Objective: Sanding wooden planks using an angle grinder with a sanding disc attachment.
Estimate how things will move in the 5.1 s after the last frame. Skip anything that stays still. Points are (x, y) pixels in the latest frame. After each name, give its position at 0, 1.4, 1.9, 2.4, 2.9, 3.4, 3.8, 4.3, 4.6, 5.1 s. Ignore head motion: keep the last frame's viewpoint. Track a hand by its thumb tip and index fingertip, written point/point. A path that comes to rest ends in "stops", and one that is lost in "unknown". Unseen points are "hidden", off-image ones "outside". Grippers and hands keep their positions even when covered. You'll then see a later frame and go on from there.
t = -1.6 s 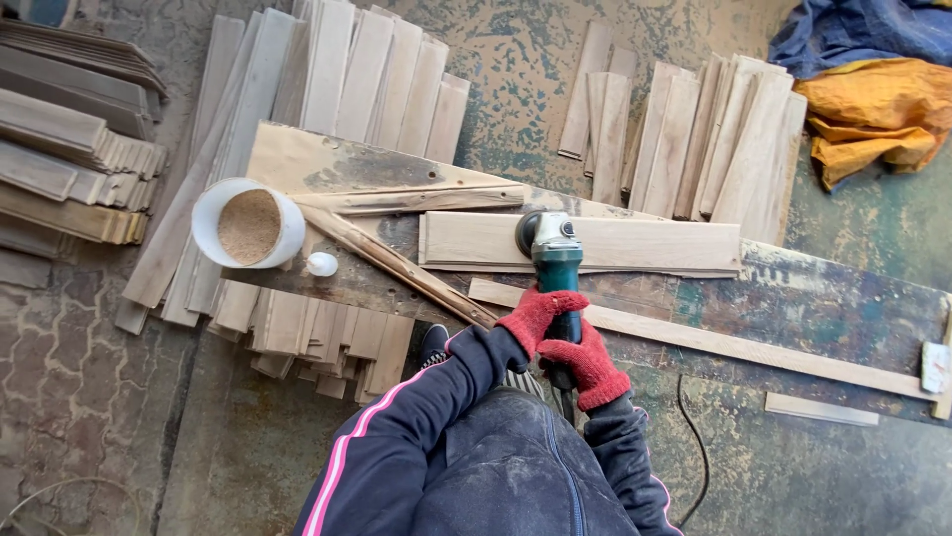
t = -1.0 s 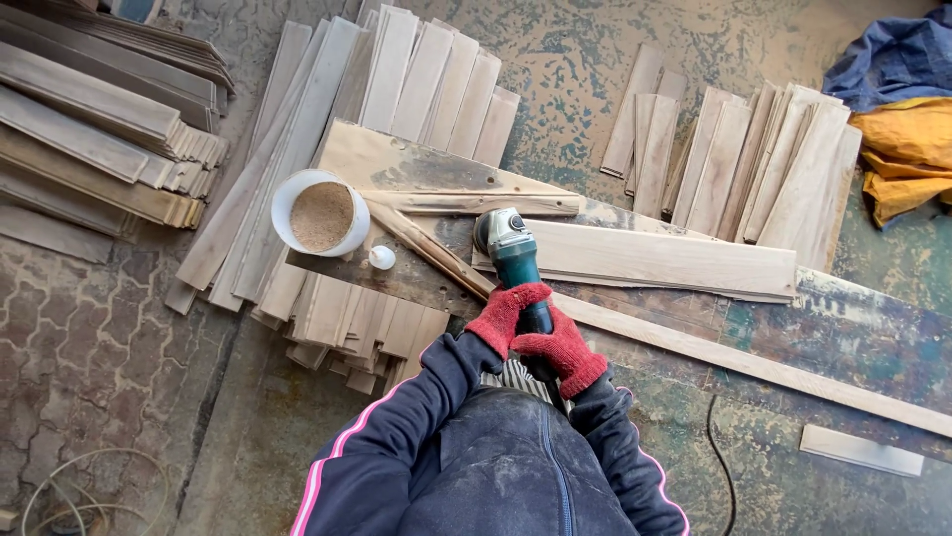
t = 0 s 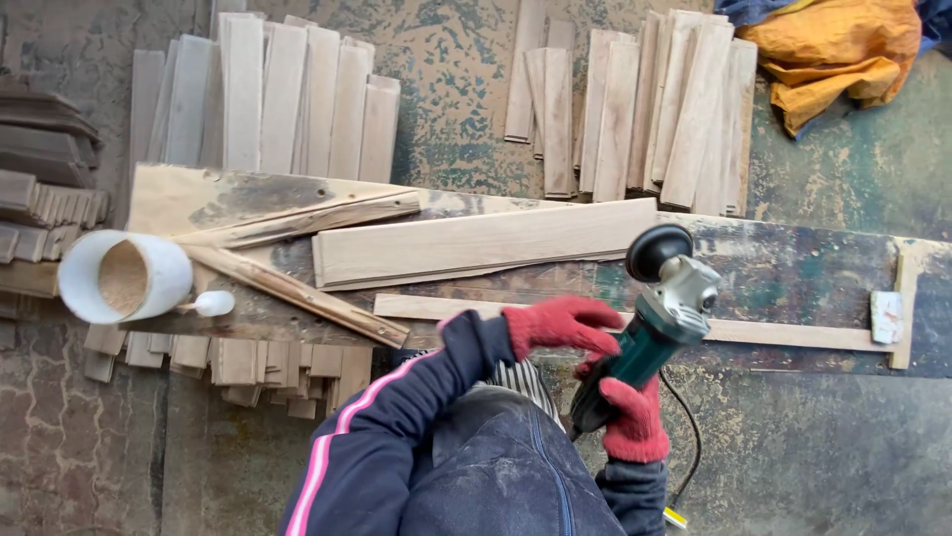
teal angle grinder: (652, 331) (724, 368) (698, 344) (671, 341) (696, 353) (705, 356) (694, 348) (701, 352) (719, 370) (708, 357)
wide light wooden plank: (486, 244) (598, 107) (480, 264) (486, 278) (490, 246) (489, 252) (492, 253) (477, 246) (469, 249) (485, 249)
left hand: (615, 347)/(625, 324) (622, 82)/(609, 67) (480, 302)/(453, 267) (430, 323)/(441, 305) (527, 269)/(505, 210) (513, 284)/(511, 215) (500, 288)/(507, 224) (526, 248)/(521, 200) (643, 257)/(664, 231) (632, 253)/(652, 228)
right hand: (597, 384)/(608, 346) (673, 410)/(677, 368) (651, 394)/(654, 350) (627, 405)/(628, 356) (648, 406)/(650, 361) (656, 406)/(660, 362) (653, 404)/(656, 361) (655, 407)/(660, 362) (669, 415)/(672, 376) (657, 403)/(662, 363)

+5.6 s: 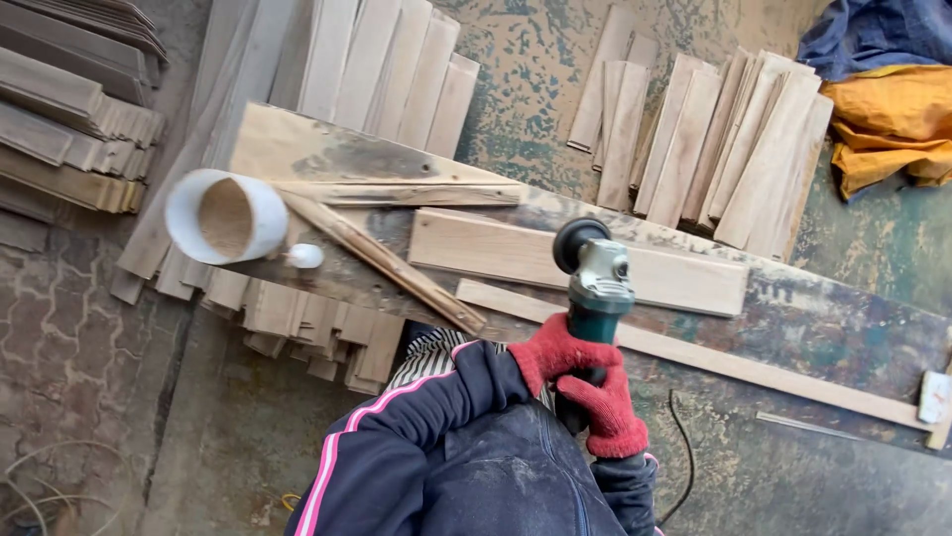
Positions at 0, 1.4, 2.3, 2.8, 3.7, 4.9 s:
teal angle grinder: (595, 313) (506, 288) (447, 285) (520, 290) (606, 288) (520, 270)
left hand: (622, 355)/(610, 334) (530, 319)/(524, 310) (476, 309)/(475, 296) (551, 315)/(543, 304) (627, 309)/(624, 312) (546, 292)/(546, 297)
right hand: (545, 385)/(570, 354) (483, 374)/(504, 364) (431, 372)/(456, 359) (502, 377)/(524, 364) (583, 368)/(599, 356) (505, 355)/(524, 344)

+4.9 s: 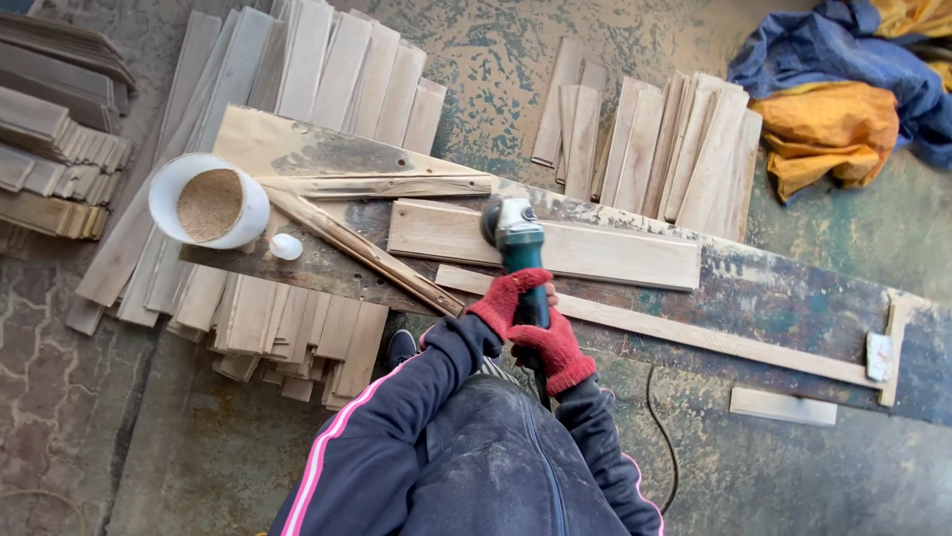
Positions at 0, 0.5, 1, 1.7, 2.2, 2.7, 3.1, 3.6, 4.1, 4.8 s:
teal angle grinder: (521, 253) (576, 267) (634, 275) (513, 263) (433, 273) (479, 268) (496, 266) (492, 264) (560, 264) (597, 267)
left hand: (546, 272)/(546, 278) (599, 285)/(596, 287) (653, 302)/(642, 296) (539, 284)/(531, 278) (460, 287)/(457, 284) (504, 287)/(499, 284) (518, 288)/(512, 282) (519, 276)/(519, 283) (575, 280)/(573, 289) (617, 289)/(610, 291)
right hand: (508, 335)/(525, 326) (558, 342)/(572, 335) (609, 346)/(621, 338) (505, 342)/(520, 329) (442, 353)/(458, 337) (473, 350)/(491, 336) (486, 347)/(503, 334) (491, 343)/(506, 330) (539, 339)/(553, 331) (573, 338)/(586, 331)

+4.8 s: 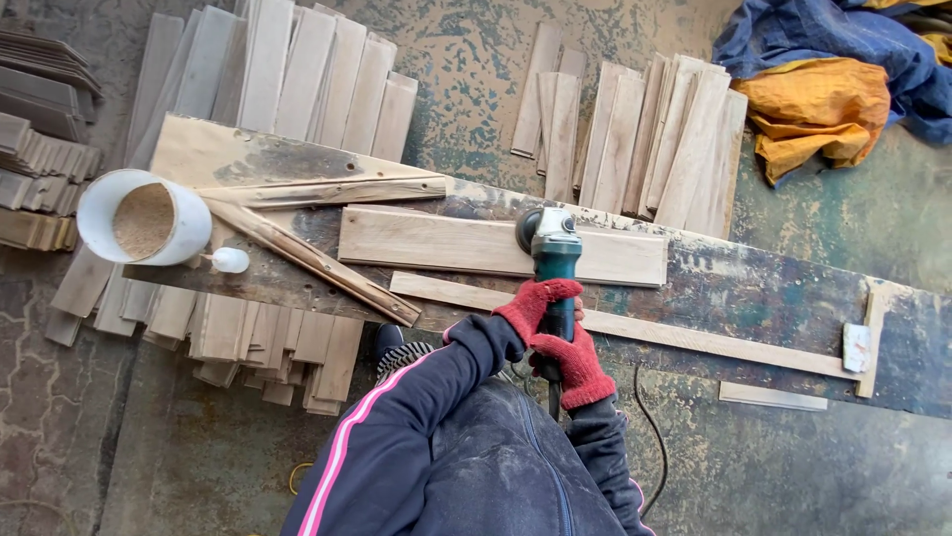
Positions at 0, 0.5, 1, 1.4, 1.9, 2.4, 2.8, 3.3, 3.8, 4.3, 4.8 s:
teal angle grinder: (555, 265) (546, 266) (530, 266) (459, 265) (371, 272) (427, 273) (525, 272) (521, 269) (578, 275) (523, 278) (416, 279)
left hand: (575, 287)/(570, 290) (568, 290)/(563, 289) (553, 285)/(549, 289) (486, 286)/(486, 285) (399, 286)/(400, 285) (454, 292)/(450, 288) (546, 296)/(541, 295) (546, 290)/(541, 290) (594, 297)/(591, 301) (543, 301)/(541, 300) (444, 300)/(440, 294)
right hand: (529, 340)/(546, 331) (526, 343)/(542, 335) (509, 344)/(526, 334) (451, 350)/(471, 336) (385, 356)/(405, 339) (428, 359)/(446, 344) (499, 351)/(517, 340) (508, 349)/(525, 339) (547, 347)/(563, 338) (501, 359)/(521, 347) (415, 364)/(437, 350)

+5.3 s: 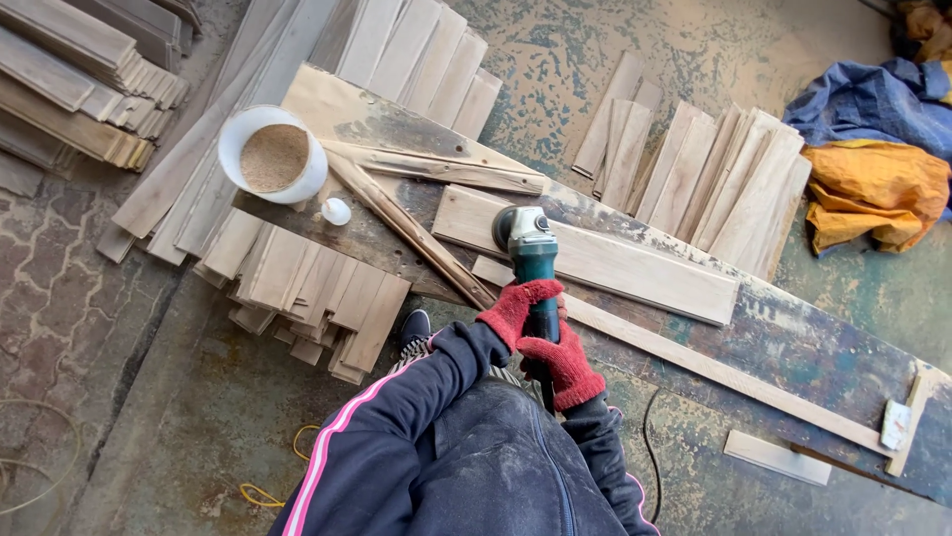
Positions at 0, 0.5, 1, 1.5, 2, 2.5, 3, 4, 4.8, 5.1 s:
teal angle grinder: (533, 264) (596, 290) (522, 279) (473, 280) (572, 293) (589, 300) (514, 284) (584, 288) (481, 266) (493, 270)
left hand: (559, 290)/(550, 285) (613, 316)/(604, 311) (548, 301)/(537, 293) (510, 295)/(501, 290) (594, 320)/(583, 311) (607, 331)/(597, 320) (539, 308)/(530, 299) (602, 316)/(591, 307) (507, 284)/(501, 281) (520, 289)/(513, 286)
right hand: (517, 344)/(534, 337) (565, 362)/(580, 357) (508, 364)/(526, 351) (475, 365)/(490, 349) (548, 368)/(564, 362) (559, 372)/(573, 367) (498, 365)/(516, 355) (555, 360)/(570, 357) (476, 345)/(492, 336) (484, 352)/(502, 343)

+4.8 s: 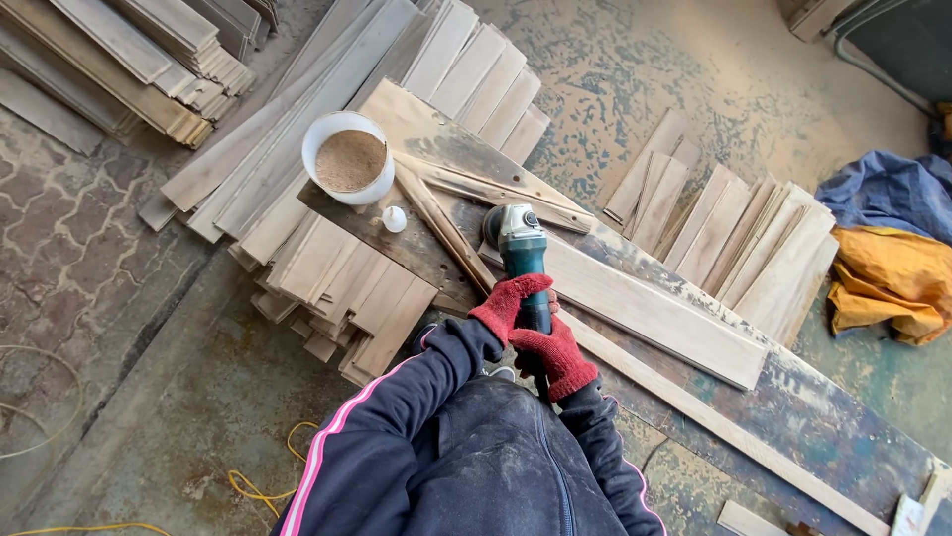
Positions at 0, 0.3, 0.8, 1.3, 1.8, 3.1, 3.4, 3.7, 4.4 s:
teal angle grinder: (524, 261) (532, 267) (532, 265) (640, 293) (578, 273) (557, 292) (519, 273) (531, 269) (609, 306)
left hand: (547, 281)/(538, 279) (556, 289)/(548, 287) (555, 288)/(548, 285) (653, 321)/(643, 321) (598, 300)/(589, 297) (576, 315)/(568, 311) (547, 292)/(537, 289) (558, 291)/(546, 288) (621, 334)/(611, 327)
right hand: (509, 335)/(524, 330) (516, 344)/(531, 339) (515, 341)/(532, 336) (592, 349)/(602, 353) (550, 344)/(563, 343) (528, 365)/(545, 361) (506, 349)/(523, 342) (515, 345)/(530, 341) (568, 367)/(582, 368)

